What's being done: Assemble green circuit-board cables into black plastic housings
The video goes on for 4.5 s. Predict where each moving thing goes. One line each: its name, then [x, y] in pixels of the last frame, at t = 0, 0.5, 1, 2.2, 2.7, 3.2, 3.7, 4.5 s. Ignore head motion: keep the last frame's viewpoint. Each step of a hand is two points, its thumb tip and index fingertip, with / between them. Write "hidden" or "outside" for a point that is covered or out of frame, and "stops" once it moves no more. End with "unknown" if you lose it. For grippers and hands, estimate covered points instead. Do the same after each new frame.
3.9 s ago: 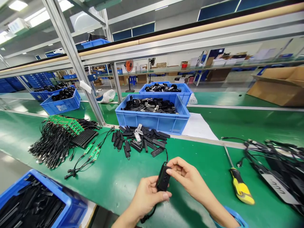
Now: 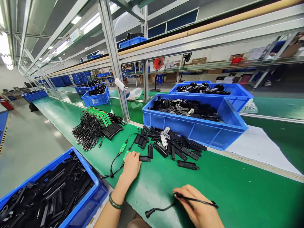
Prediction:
black plastic housing: [144, 158] [147, 168] [173, 189] [174, 191] [174, 197] [175, 196] [177, 191] [178, 192]
left hand: [139, 162]/[141, 156] [150, 175]/[149, 165] [173, 185]/[182, 198] [177, 186]/[184, 197] [178, 185]/[184, 198] [181, 187]/[187, 198] [187, 195]/[188, 193] [184, 198]/[190, 199]
right hand: [178, 195]/[173, 194] [179, 189]/[177, 189] [177, 188]/[180, 188] [180, 185]/[178, 187] [179, 187]/[178, 188] [181, 187]/[178, 188] [179, 188]/[176, 181] [180, 190]/[178, 185]

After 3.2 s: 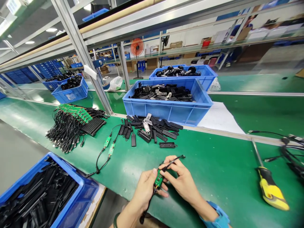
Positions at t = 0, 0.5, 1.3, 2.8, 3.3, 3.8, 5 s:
green circuit-board cable: [159, 180] [161, 174] [162, 173] [160, 179] [156, 171] [159, 184] [173, 180]
black plastic housing: [157, 177] [159, 172] [160, 173] [159, 174] [151, 163] [148, 179] [150, 169]
left hand: [160, 169]/[167, 176] [166, 174]/[168, 171] [164, 176]/[170, 175] [158, 168]/[163, 169] [160, 168]/[155, 160] [158, 183]/[161, 179] [149, 167]/[155, 162]
right hand: [161, 168]/[159, 169] [160, 169]/[158, 164] [161, 171]/[160, 166] [165, 174]/[162, 168] [157, 177]/[150, 162] [166, 192]/[152, 183] [178, 167]/[174, 166]

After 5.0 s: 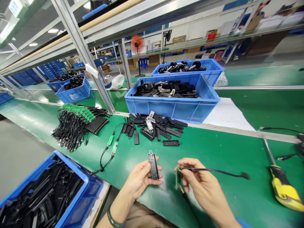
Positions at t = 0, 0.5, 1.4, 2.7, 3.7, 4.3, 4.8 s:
green circuit-board cable: [178, 179] [162, 175] [163, 178] [161, 175] [163, 172] [162, 176] [162, 176]
black plastic housing: [153, 167] [158, 170] [161, 173] [160, 170] [161, 170] [160, 176] [159, 175]
left hand: [153, 165]/[158, 160] [158, 169]/[166, 170] [159, 169]/[170, 174] [160, 167]/[167, 171] [163, 172]/[164, 172] [157, 174]/[161, 169] [157, 174]/[161, 169]
right hand: [183, 166]/[179, 164] [165, 170]/[165, 168] [166, 169]/[167, 173] [167, 169]/[167, 173] [163, 168]/[161, 172] [171, 174]/[168, 174] [172, 177]/[166, 175]

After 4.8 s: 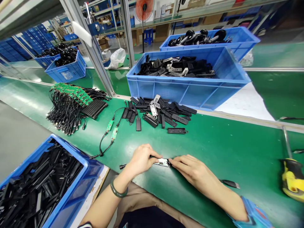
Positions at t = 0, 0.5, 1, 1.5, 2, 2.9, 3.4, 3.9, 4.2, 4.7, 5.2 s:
green circuit-board cable: [162, 162] [163, 163] [155, 159] [159, 158] [159, 160] [166, 141] stops
black plastic housing: [162, 165] [163, 165] [155, 162] [158, 161] [159, 162] [166, 142] stops
green circuit-board cable: [114, 133] [114, 133] [114, 133] [114, 133] [114, 133] [115, 132] [151, 159] [174, 174] [170, 172] [169, 165] [169, 169]
black plastic housing: [138, 124] [138, 124] [138, 124] [138, 124] [138, 124] [138, 124] [138, 124] [140, 121] [139, 119] [168, 159] [170, 164]
left hand: [158, 161]/[163, 156] [159, 161]/[163, 157] [157, 162]/[160, 152] [153, 158]/[155, 157] [150, 159]/[154, 159] [117, 134]/[116, 128] [140, 131]/[140, 130] [142, 125]/[138, 122] [140, 124]/[139, 118] [166, 165]/[174, 164] [170, 170]/[178, 168]
right hand: [176, 166]/[168, 163] [176, 170]/[167, 165] [167, 166]/[159, 158] [169, 165]/[160, 160] [171, 164]/[160, 161] [169, 148]/[161, 143] [153, 155]/[143, 154] [173, 179]/[168, 181] [171, 174]/[163, 168] [174, 162]/[172, 159] [171, 161]/[171, 160]

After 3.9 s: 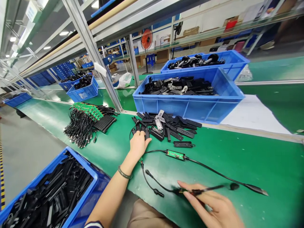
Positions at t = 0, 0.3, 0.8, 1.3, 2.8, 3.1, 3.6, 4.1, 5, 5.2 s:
green circuit-board cable: [184, 191] [181, 189] [177, 179] [178, 183] [171, 179] [172, 179] [172, 179] [167, 179] [167, 181] [167, 181]
black plastic housing: [147, 134] [146, 133] [175, 172] [177, 177] [171, 181] [172, 182] [172, 182] [167, 182] stops
left hand: [149, 139]/[145, 135] [147, 138]/[146, 132] [173, 178]/[182, 179] [178, 183]/[187, 183] [166, 177]/[171, 174] [166, 177]/[172, 174] [167, 176]/[172, 174] [159, 181]/[161, 178] [156, 180]/[161, 181] [157, 179]/[159, 180]
right hand: [183, 195]/[178, 198] [181, 191]/[172, 183] [180, 174]/[179, 173] [178, 174]/[179, 174] [183, 181]/[177, 181] [184, 184]/[177, 182] [180, 182]/[177, 185] [177, 185]/[168, 181] [177, 185]/[169, 184] [177, 185]/[168, 184]

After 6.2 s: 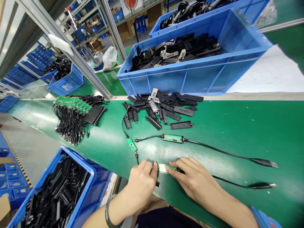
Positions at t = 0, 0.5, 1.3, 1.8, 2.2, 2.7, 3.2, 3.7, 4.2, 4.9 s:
green circuit-board cable: [165, 168] [165, 168] [165, 157] [170, 144] stops
black plastic housing: [165, 172] [165, 171] [164, 159] [170, 147] stops
green circuit-board cable: [132, 144] [132, 144] [109, 145] [152, 185] [159, 179] [166, 175] [168, 174] [170, 170] [168, 167] [168, 167]
black plastic housing: [153, 123] [153, 123] [153, 123] [153, 123] [148, 115] [144, 140] [167, 161] [170, 165] [166, 163] [169, 170]
left hand: [154, 169]/[156, 164] [153, 171]/[156, 164] [113, 143]/[113, 136] [144, 179]/[149, 158] [159, 127]/[155, 123] [148, 142]/[149, 137] [165, 171]/[172, 162] [174, 175]/[173, 170] [165, 167]/[170, 166] [164, 165]/[168, 160]
right hand: [177, 170]/[166, 170] [176, 170]/[165, 169] [175, 161]/[166, 158] [171, 187]/[148, 162] unknown

